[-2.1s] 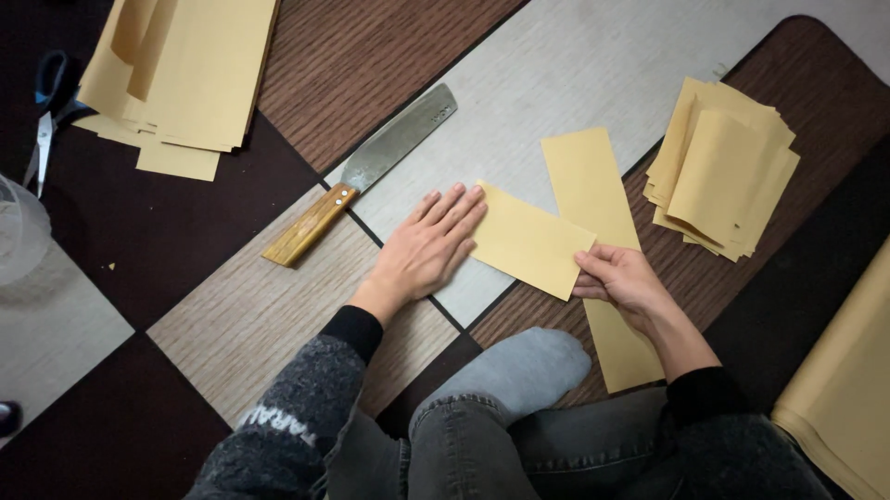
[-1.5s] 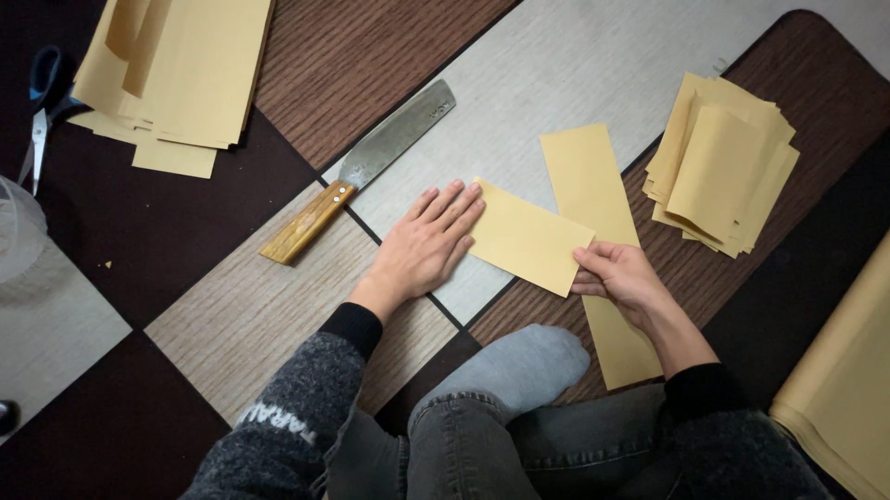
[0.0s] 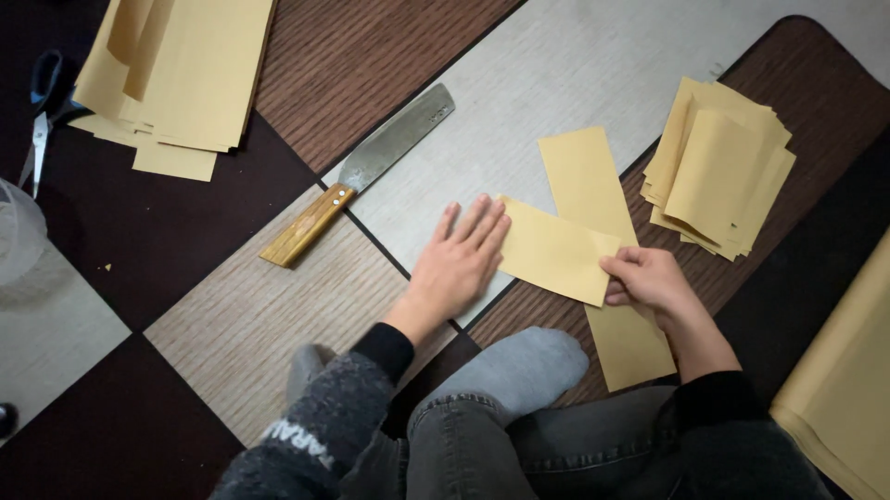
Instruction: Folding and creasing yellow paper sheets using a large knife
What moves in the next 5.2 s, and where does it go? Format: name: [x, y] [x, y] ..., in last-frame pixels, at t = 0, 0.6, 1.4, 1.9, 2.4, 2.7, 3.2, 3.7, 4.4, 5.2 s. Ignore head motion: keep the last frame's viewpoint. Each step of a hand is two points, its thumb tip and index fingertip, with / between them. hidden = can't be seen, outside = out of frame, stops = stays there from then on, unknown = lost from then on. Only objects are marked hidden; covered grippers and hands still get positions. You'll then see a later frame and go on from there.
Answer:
folded yellow paper: [553, 251] [522, 239] [517, 245] [512, 242] [523, 230] [516, 229] [503, 243] [509, 250] [528, 246] [542, 268]
left hand: [500, 255]/[510, 215] [505, 257]/[513, 215] [509, 282]/[514, 230] [493, 318]/[502, 272] [491, 319]/[501, 272] [488, 322]/[502, 272] [491, 319]/[501, 269] [486, 244]/[510, 214] [473, 296]/[488, 275] [486, 253]/[472, 234]
right hand: [603, 260]/[609, 273] [519, 245]/[509, 214] [529, 237]/[515, 212] [529, 241]/[514, 211] [502, 258]/[495, 223] [506, 245]/[500, 215] [509, 224]/[505, 200] [519, 229]/[501, 198] [526, 222]/[522, 188] [535, 262]/[559, 234]

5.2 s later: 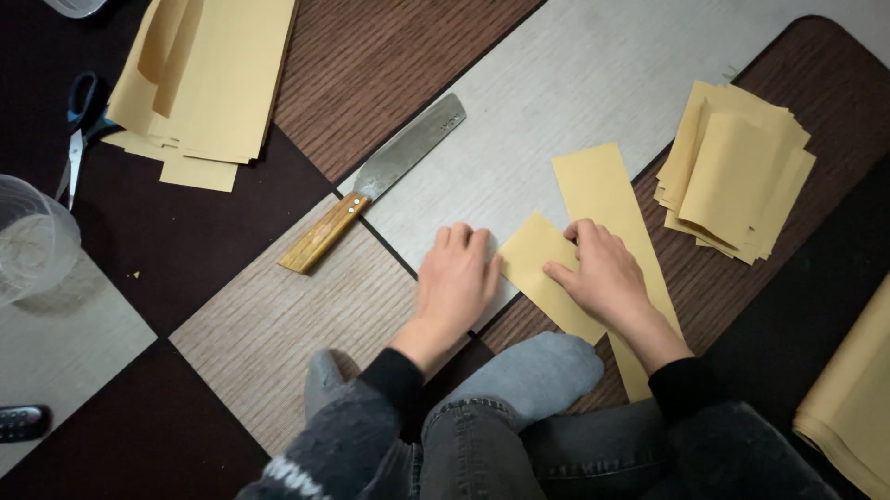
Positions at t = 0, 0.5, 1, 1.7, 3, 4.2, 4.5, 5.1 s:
folded yellow paper: [553, 275] [554, 273] [564, 267] [563, 264] [617, 252] [636, 259] [613, 260] [585, 276]
large knife with wooden handle: [375, 179] [375, 179] [375, 179] [375, 179] [396, 184] [448, 246] [475, 238] [509, 238]
left hand: [496, 261]/[483, 242] [523, 260]/[499, 246] [530, 253]/[529, 207] [505, 203]/[505, 215] [382, 216]/[362, 183] [437, 275]/[410, 248] [463, 263]/[437, 234] [490, 265]/[473, 231]
right hand: [546, 269]/[570, 241] [544, 268]/[568, 239] [549, 258]/[582, 223] [572, 279]/[576, 282] [628, 270]/[613, 270] [645, 276]/[630, 277] [621, 280]/[611, 284] [590, 292]/[598, 302]

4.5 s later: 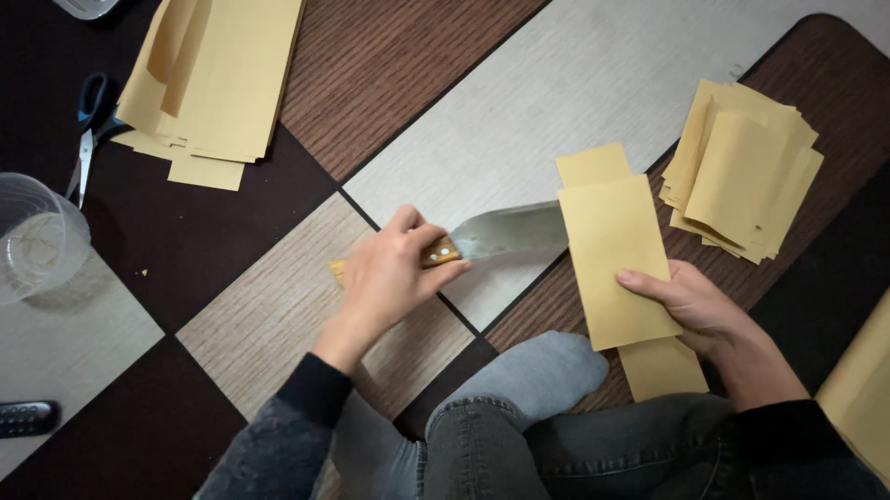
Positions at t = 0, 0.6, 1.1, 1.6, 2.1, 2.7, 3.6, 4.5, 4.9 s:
folded yellow paper: [619, 261] [591, 276] [635, 273] [603, 280] [643, 277] [631, 281] [624, 272] [630, 279] [603, 289]
large knife with wooden handle: [480, 239] [514, 239] [464, 239] [511, 240] [471, 237] [484, 232] [491, 242] [486, 234] [523, 235]
left hand: [468, 264]/[441, 235] [495, 266]/[478, 232] [452, 265]/[428, 233] [499, 266]/[476, 233] [455, 261]/[433, 228] [471, 256]/[453, 223] [477, 266]/[456, 235] [475, 261]/[454, 226] [506, 259]/[486, 226]
right hand: [628, 281]/[617, 286] [596, 293]/[604, 303] [641, 292]/[634, 295] [608, 298]/[604, 283] [650, 295]/[642, 296] [637, 300]/[630, 301] [632, 289]/[624, 291] [638, 301]/[630, 304] [612, 308]/[606, 308]

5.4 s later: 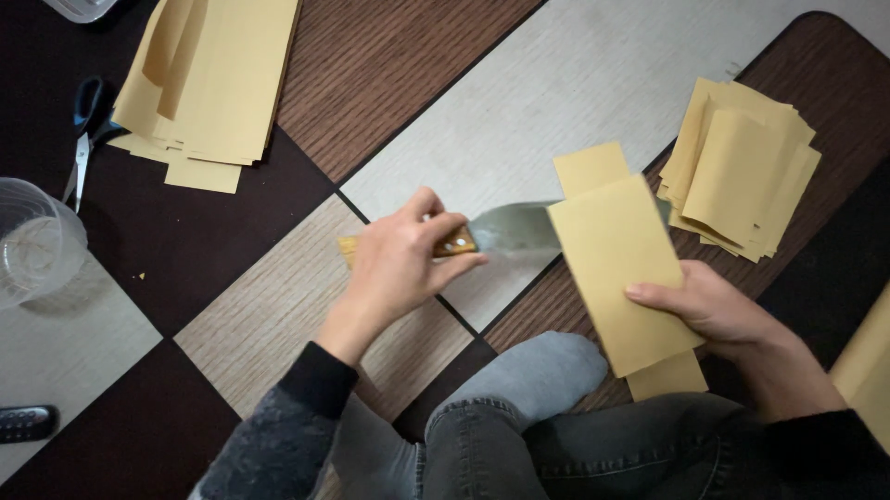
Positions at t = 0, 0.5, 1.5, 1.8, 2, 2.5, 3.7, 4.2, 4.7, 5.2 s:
folded yellow paper: [626, 274] [620, 287] [632, 291] [629, 283] [600, 288] [628, 288] [634, 284] [603, 300] [642, 284] [600, 305]
large knife with wooden handle: [498, 232] [498, 226] [485, 226] [503, 239] [524, 248] [485, 223] [496, 231] [524, 232] [497, 224] [523, 233]
left hand: [486, 257]/[463, 223] [484, 249]/[463, 214] [476, 250]/[452, 218] [491, 264]/[470, 230] [514, 272]/[493, 240] [476, 248]/[453, 214] [485, 256]/[464, 223] [506, 257]/[488, 222] [484, 250]/[462, 216] [507, 259]/[486, 229]
right hand: [634, 294]/[627, 292] [629, 307]/[626, 308] [640, 309]/[639, 316] [636, 303]/[632, 306] [610, 309]/[607, 309] [637, 307]/[634, 310] [643, 302]/[640, 307] [614, 319]/[607, 318] [652, 304]/[649, 309] [611, 324]/[609, 324]

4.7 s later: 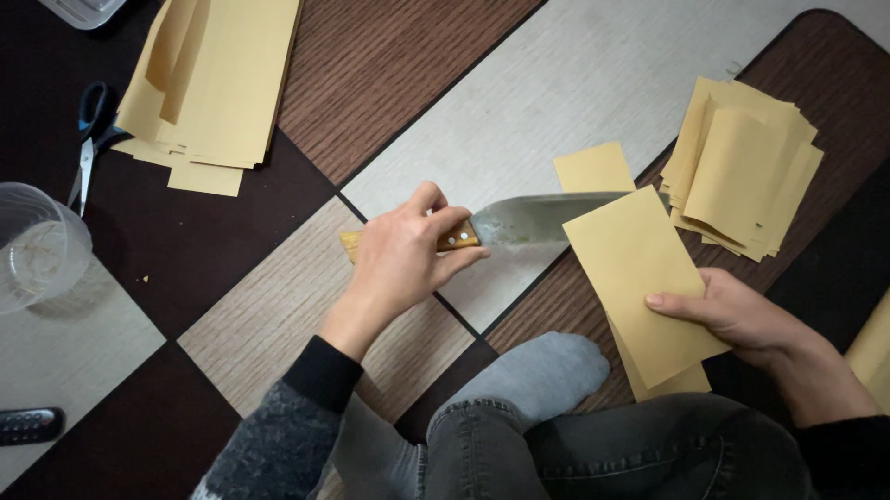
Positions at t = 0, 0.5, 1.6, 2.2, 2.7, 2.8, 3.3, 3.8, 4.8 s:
folded yellow paper: [645, 285] [603, 305] [613, 307] [631, 297] [619, 307] [631, 306] [678, 257] [769, 213] [731, 158]
large knife with wooden handle: [498, 225] [524, 233] [519, 235] [512, 238] [512, 222] [493, 204] [453, 200] [437, 199] [437, 197]
long yellow paper strip: [594, 168] [594, 168] [594, 168] [594, 168] [594, 168] [594, 168] [594, 168] [594, 168] [635, 262]
left hand: [485, 251]/[463, 217] [508, 260]/[487, 230] [503, 261]/[483, 228] [496, 264]/[476, 232] [494, 248]/[472, 209] [479, 234]/[453, 200] [444, 226]/[418, 208] [445, 215]/[435, 175] [490, 247]/[485, 214]
right hand: [655, 305]/[652, 309] [613, 325]/[611, 324] [622, 327]/[618, 328] [642, 317]/[635, 320] [630, 328]/[623, 330] [643, 331]/[639, 338] [683, 276]/[673, 286] [769, 229]/[773, 227] [627, 300]/[678, 248]

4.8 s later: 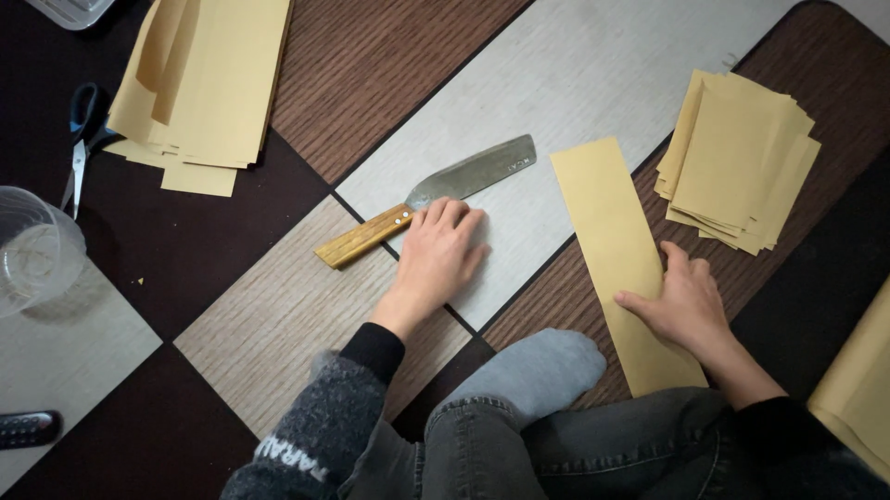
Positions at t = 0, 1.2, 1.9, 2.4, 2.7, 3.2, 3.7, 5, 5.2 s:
long yellow paper strip: [623, 264] [617, 264] [637, 239] [546, 219] [499, 187] [487, 226] [540, 249] stops
left hand: [481, 246]/[477, 213] [533, 276]/[533, 251] [568, 280]/[549, 233] [518, 196]/[525, 200] [448, 150]/[462, 154] [421, 190]/[425, 187] [551, 296]/[558, 251] [495, 264]/[503, 220] [494, 264]/[502, 219]
right hand: [620, 297]/[671, 245] [595, 288]/[659, 236] [654, 244]/[647, 228] [569, 300]/[573, 234] [587, 270]/[579, 250] [603, 265]/[598, 257] [599, 260]/[591, 263] [597, 261]/[597, 271] [598, 261]/[598, 271]

